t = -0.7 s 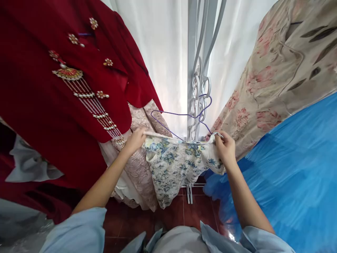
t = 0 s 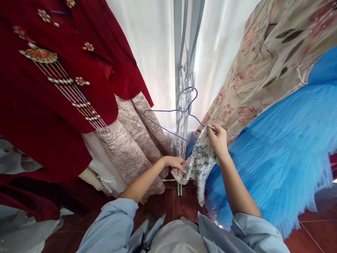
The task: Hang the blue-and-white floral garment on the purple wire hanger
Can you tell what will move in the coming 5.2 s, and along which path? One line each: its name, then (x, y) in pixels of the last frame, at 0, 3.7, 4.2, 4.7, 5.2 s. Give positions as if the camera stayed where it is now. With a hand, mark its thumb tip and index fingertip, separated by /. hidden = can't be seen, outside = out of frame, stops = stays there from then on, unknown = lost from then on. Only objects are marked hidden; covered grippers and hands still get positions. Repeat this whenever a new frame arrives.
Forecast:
blue-and-white floral garment: (200, 163) (177, 150) (178, 152) (185, 158) (188, 149)
purple wire hanger: (180, 119) (183, 110) stops
left hand: (189, 176)/(188, 174) (179, 181)/(177, 175) (179, 180)/(176, 174) unknown
right hand: (208, 127)/(204, 128) (174, 171)/(176, 181) (178, 115)/(176, 124) (186, 115)/(184, 124) (188, 121)/(187, 131)

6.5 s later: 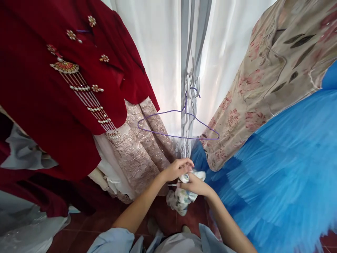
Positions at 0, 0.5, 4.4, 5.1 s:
blue-and-white floral garment: (183, 195) (194, 192) (179, 165) (182, 154)
left hand: (192, 171)/(190, 173) (167, 175)/(170, 176) (168, 188)/(177, 185) (186, 189)/(184, 186)
right hand: (176, 185)/(176, 182) (223, 173)/(224, 175) (180, 183)/(185, 189) (191, 138)/(193, 144)

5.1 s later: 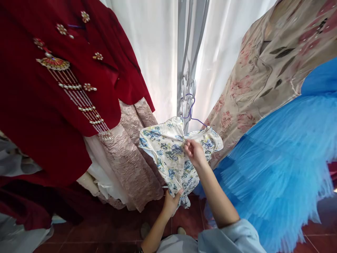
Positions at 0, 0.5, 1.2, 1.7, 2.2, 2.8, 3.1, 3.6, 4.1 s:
blue-and-white floral garment: (178, 156) (177, 155) (183, 156) (181, 150) (172, 159) (199, 216) (206, 216) (183, 183) (194, 179)
purple wire hanger: (191, 119) (191, 119) (191, 119) (185, 121) (192, 128) stops
left hand: (182, 190)/(180, 188) (177, 183)/(173, 177) (192, 129)/(193, 132) (177, 120)/(175, 122) (149, 137)/(150, 143) (187, 210)/(186, 214) (171, 193)/(175, 194) (159, 149)/(164, 147) (177, 141)/(177, 144)
right hand: (188, 140)/(189, 145) (187, 119)/(187, 127) (187, 132)/(184, 143) (175, 169)/(174, 177) (168, 170)/(171, 158) (207, 195)/(212, 199) (220, 196)/(223, 201) (214, 186)/(213, 187) (223, 185)/(224, 189)

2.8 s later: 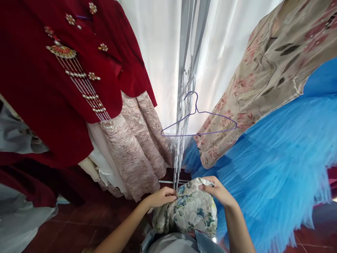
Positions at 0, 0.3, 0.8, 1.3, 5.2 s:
blue-and-white floral garment: (189, 208) (195, 209) (175, 174) (187, 172) (171, 158)
left hand: (178, 202)/(177, 206) (165, 185)/(169, 186) (154, 140)/(160, 139) (173, 134)/(172, 137) (160, 177)/(168, 174)
right hand: (198, 189)/(202, 193) (210, 190)/(213, 196) (205, 181)/(205, 182) (215, 181)/(217, 185) (172, 170)/(174, 170)

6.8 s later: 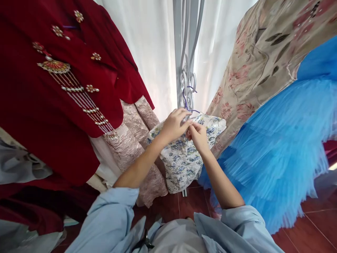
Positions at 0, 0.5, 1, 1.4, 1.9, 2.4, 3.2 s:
blue-and-white floral garment: (183, 155) (188, 144) (179, 153) (203, 192) (211, 184) (193, 165) (180, 145)
left hand: (188, 122)/(190, 121) (192, 112)/(191, 115) unknown
right hand: (188, 125)/(188, 133) (185, 150)/(184, 156) (182, 168)/(181, 160) (201, 180)/(203, 181) (232, 163)/(236, 166) (227, 147)/(225, 147) (205, 114)/(205, 114)

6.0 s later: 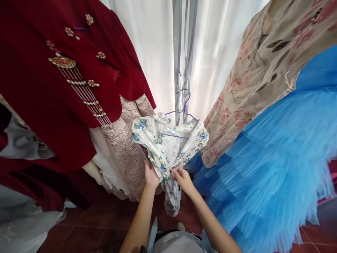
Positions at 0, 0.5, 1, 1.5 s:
blue-and-white floral garment: (170, 152) (183, 148) (176, 148) (171, 150)
left hand: (147, 161)/(162, 156) (174, 163)/(171, 159) (160, 162)/(157, 157) (175, 176)/(173, 179)
right hand: (171, 169)/(171, 173) (170, 175)/(169, 174) (172, 163)/(174, 169) (172, 162)/(172, 169)

